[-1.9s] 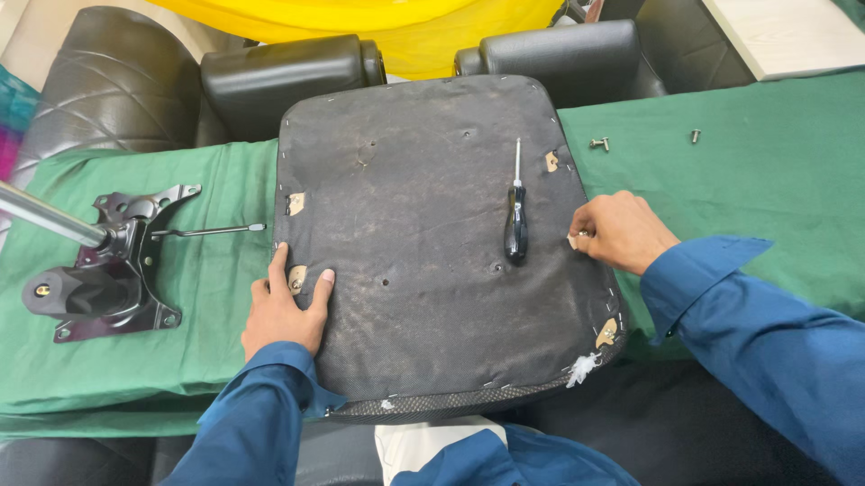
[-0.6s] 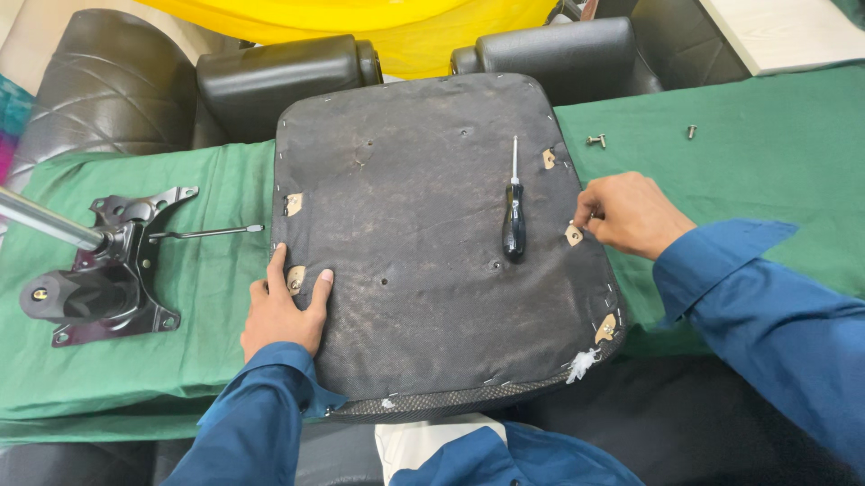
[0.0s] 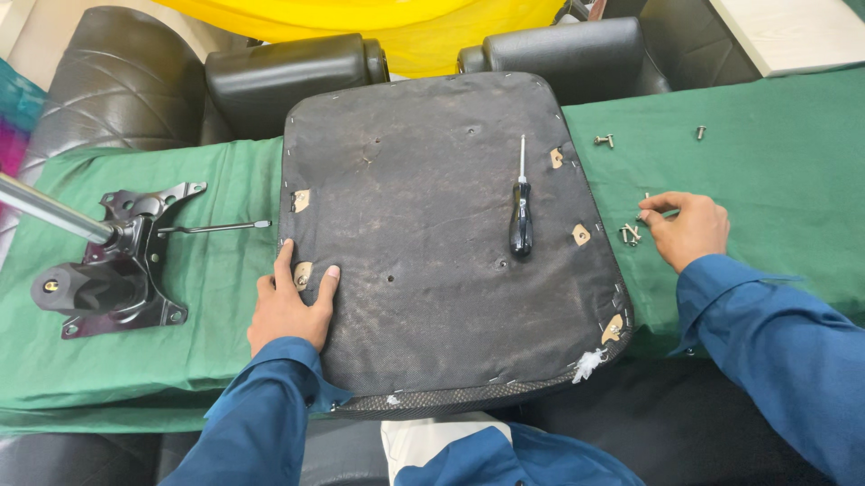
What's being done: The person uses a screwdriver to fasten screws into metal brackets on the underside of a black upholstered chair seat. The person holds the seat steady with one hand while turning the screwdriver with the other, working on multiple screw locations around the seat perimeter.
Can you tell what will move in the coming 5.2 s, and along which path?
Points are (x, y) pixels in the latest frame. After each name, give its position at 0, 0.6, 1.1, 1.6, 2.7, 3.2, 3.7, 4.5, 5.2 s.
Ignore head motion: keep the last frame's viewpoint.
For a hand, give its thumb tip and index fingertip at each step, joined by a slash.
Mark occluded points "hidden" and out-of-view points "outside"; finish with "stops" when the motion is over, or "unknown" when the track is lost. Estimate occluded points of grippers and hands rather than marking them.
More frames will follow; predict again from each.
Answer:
black-handled screwdriver: (522, 205) (522, 205) (525, 204) (580, 185) (676, 215) (702, 266) (694, 284) (688, 289) (682, 291)
small silver screw: (646, 197) (608, 202) stops
right hand: (645, 211)/(647, 202) (593, 199)/(596, 185) (513, 251)/(518, 224) (600, 197)/(618, 167) (672, 197)/(726, 159) (697, 243)/(749, 210) (688, 264)/(738, 225) (696, 272)/(726, 237) (699, 275)/(727, 236)

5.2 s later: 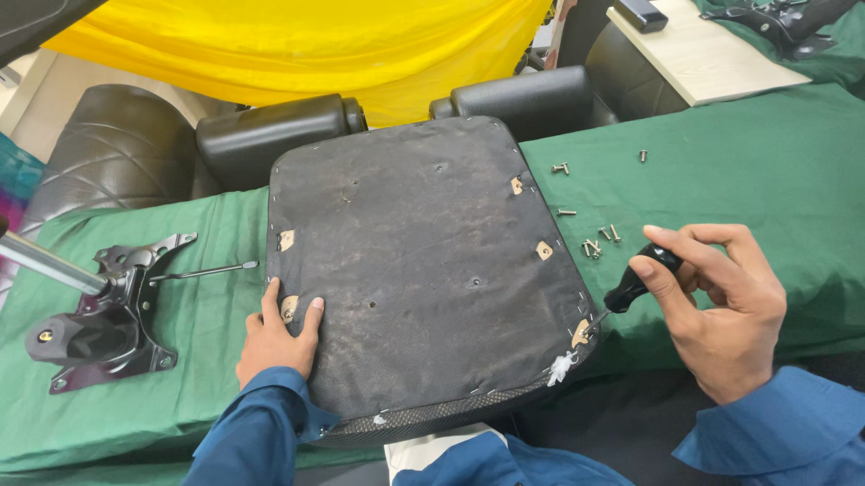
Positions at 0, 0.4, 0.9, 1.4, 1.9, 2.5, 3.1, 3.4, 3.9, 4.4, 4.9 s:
right hand: (640, 265)/(655, 229) (643, 268)/(646, 234) (676, 259)/(666, 235) (649, 257)/(659, 235) (652, 251)/(664, 226) (674, 246)/(677, 224) (652, 246)/(658, 231) (651, 244)/(652, 220) (666, 239)/(660, 218) (679, 242)/(666, 219) (666, 239)/(667, 225)

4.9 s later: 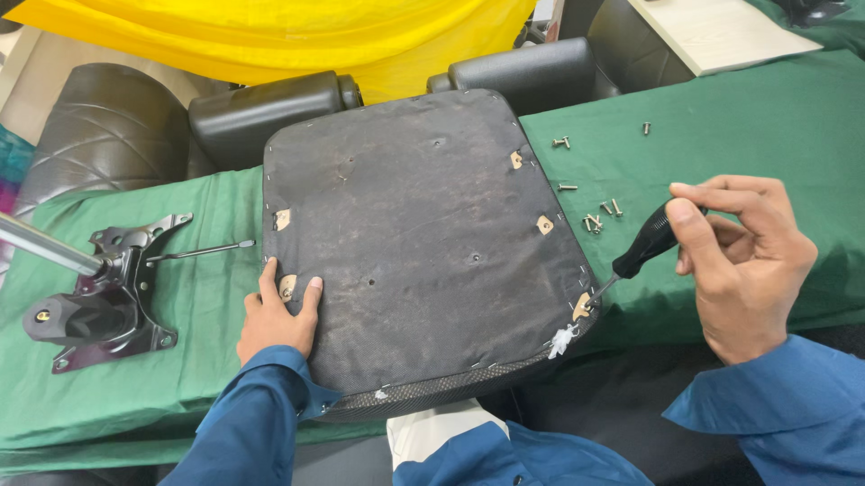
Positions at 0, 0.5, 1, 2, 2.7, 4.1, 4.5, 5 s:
right hand: (679, 208)/(681, 193) (675, 198)/(697, 187) (680, 205)/(685, 196) (679, 200)/(675, 180) (671, 199)/(694, 192) (679, 200)/(679, 183) stops

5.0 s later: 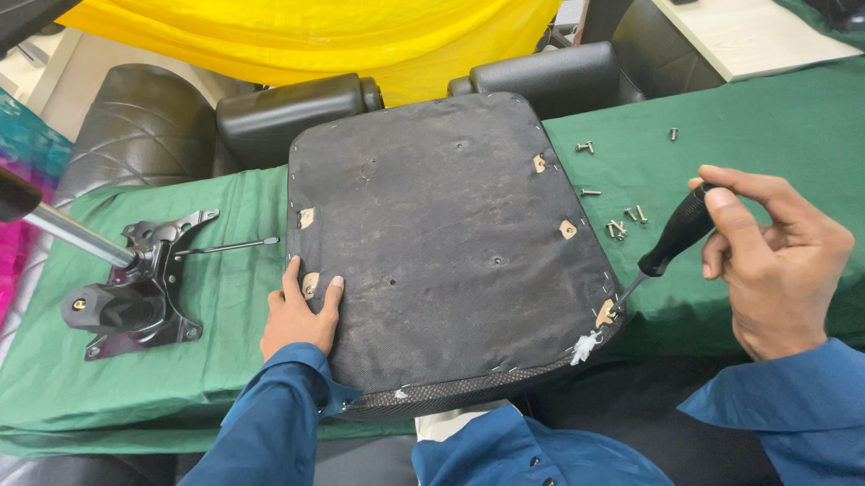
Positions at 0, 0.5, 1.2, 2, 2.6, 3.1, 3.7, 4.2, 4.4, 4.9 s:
right hand: (718, 201)/(708, 185) (713, 202)/(701, 183) (702, 189)/(714, 178) (721, 194)/(716, 179) (704, 186)/(715, 177) (703, 192)/(709, 180) (703, 185)/(697, 166) (683, 183)/(699, 180) (693, 188)/(702, 168) (708, 184)/(702, 182)

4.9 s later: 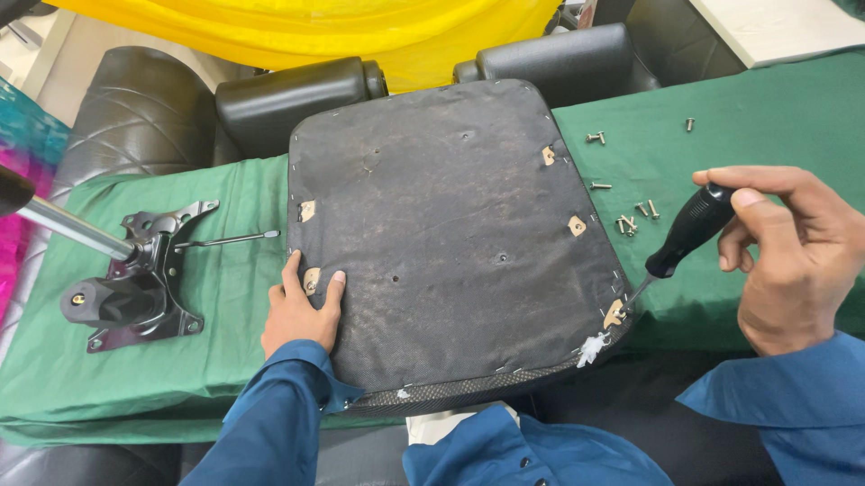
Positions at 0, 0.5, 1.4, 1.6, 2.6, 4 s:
right hand: (732, 188)/(725, 186) (726, 187)/(739, 186) (730, 207)/(744, 206) (749, 205)/(748, 193) (749, 190)/(740, 190) (701, 181)/(708, 176)

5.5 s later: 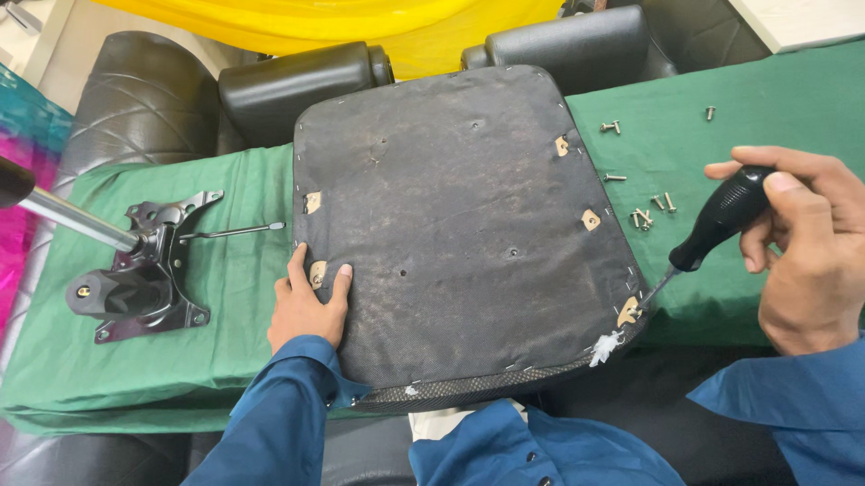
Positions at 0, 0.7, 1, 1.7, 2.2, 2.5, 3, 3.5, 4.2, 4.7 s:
right hand: (771, 175)/(747, 157) (750, 181)/(754, 166) (764, 179)/(744, 158) (753, 185)/(748, 167) (766, 180)/(756, 154) (742, 173)/(756, 157) (734, 173)/(747, 152) (756, 175)/(761, 158) (755, 165)/(759, 162) (751, 173)/(756, 155)

